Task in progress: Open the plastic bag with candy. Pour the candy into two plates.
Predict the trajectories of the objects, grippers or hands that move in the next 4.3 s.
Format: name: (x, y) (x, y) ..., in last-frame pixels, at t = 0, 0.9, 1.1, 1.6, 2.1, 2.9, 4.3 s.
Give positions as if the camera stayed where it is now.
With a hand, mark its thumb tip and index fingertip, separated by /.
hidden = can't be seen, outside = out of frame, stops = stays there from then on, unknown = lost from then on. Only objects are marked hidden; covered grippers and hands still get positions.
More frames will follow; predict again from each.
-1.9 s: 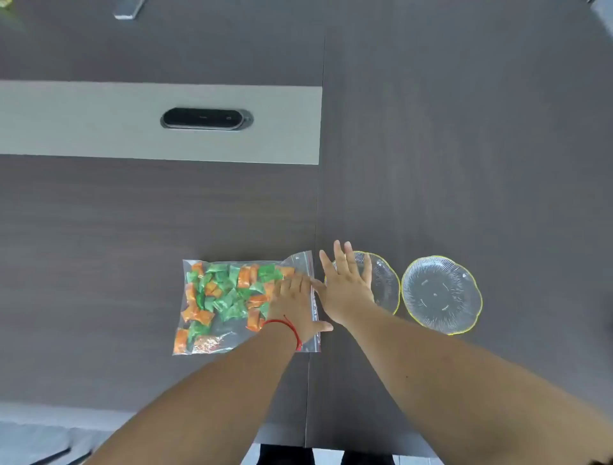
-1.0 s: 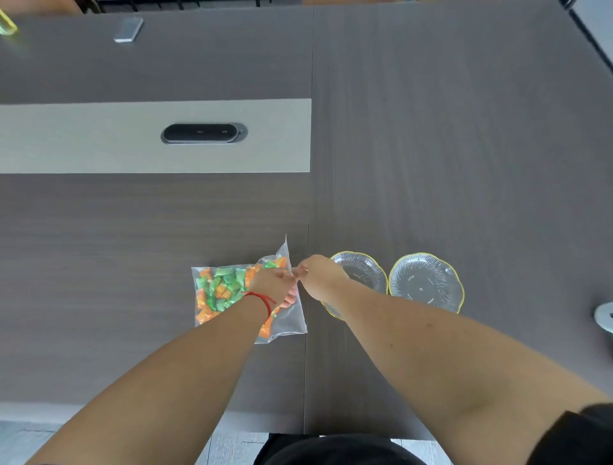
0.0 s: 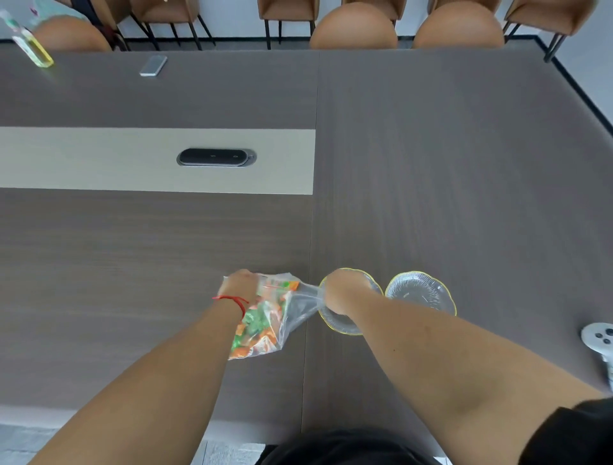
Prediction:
clear plastic zip bag: (268, 314) (275, 265) (272, 262) (296, 271) (307, 280) (318, 282) (318, 278)
left hand: (257, 278)/(260, 287) (279, 297)/(272, 277) (247, 304)/(251, 309) (225, 292)/(232, 293) (236, 257)/(243, 264) (252, 245)/(255, 252) (250, 236)/(251, 241)
right hand: (340, 297)/(335, 303) (263, 247)/(270, 261) (250, 212)/(253, 231) (341, 225)/(343, 238) (368, 263)/(370, 272) (386, 274)/(385, 273) (385, 275)/(387, 270)

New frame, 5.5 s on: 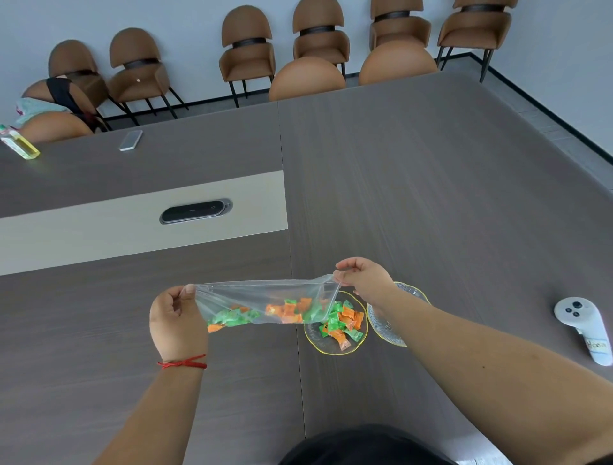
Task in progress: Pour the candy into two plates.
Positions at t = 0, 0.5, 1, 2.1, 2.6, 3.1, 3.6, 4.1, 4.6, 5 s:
clear plastic zip bag: (266, 302) (266, 305) (319, 284) (386, 275) (393, 273) (400, 270) (403, 267) (404, 262) (390, 254) (379, 226)
left hand: (185, 287)/(189, 290) (184, 290)/(188, 293) (244, 260)/(247, 265) (352, 218)/(346, 227) (370, 215)/(365, 224) (390, 209)/(384, 216) (412, 204)/(401, 212) (410, 199)/(398, 206) (381, 194)/(369, 207) (334, 190)/(340, 197)
right hand: (337, 274)/(338, 267) (336, 275)/(336, 268) (394, 262)/(396, 255) (453, 302)/(457, 298) (457, 308)/(462, 305) (456, 312)/(459, 308) (466, 312)/(466, 307) (470, 306)/(471, 300) (477, 283)/(474, 273) (461, 233)/(467, 228)

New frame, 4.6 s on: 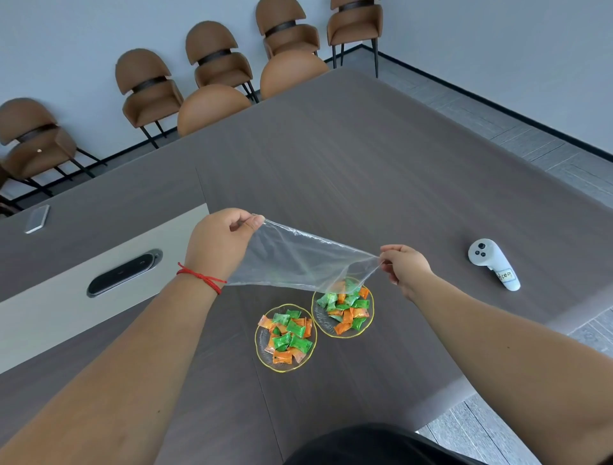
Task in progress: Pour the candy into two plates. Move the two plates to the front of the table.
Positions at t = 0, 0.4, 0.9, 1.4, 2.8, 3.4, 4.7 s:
clear plastic zip bag: (299, 260) (285, 239) (288, 250) (290, 269) stops
gold-rimmed glass plate: (285, 337) (285, 337) (285, 337) (285, 337) (263, 333) (172, 275) (178, 238)
gold-rimmed glass plate: (343, 308) (343, 308) (343, 308) (343, 308) (330, 302) (239, 237) (226, 220)
left hand: (257, 213)/(254, 227) (218, 221)/(226, 225) (243, 294)/(245, 268) (252, 332)/(258, 340) (243, 344)/(243, 346) (147, 286)/(155, 292) (160, 249)/(167, 249)
right hand: (386, 259)/(381, 251) (360, 219)/(362, 213) (346, 247)/(341, 240) (355, 274)/(363, 276) (356, 286)/(359, 297) (267, 224)/(265, 235) (241, 209)/(240, 217)

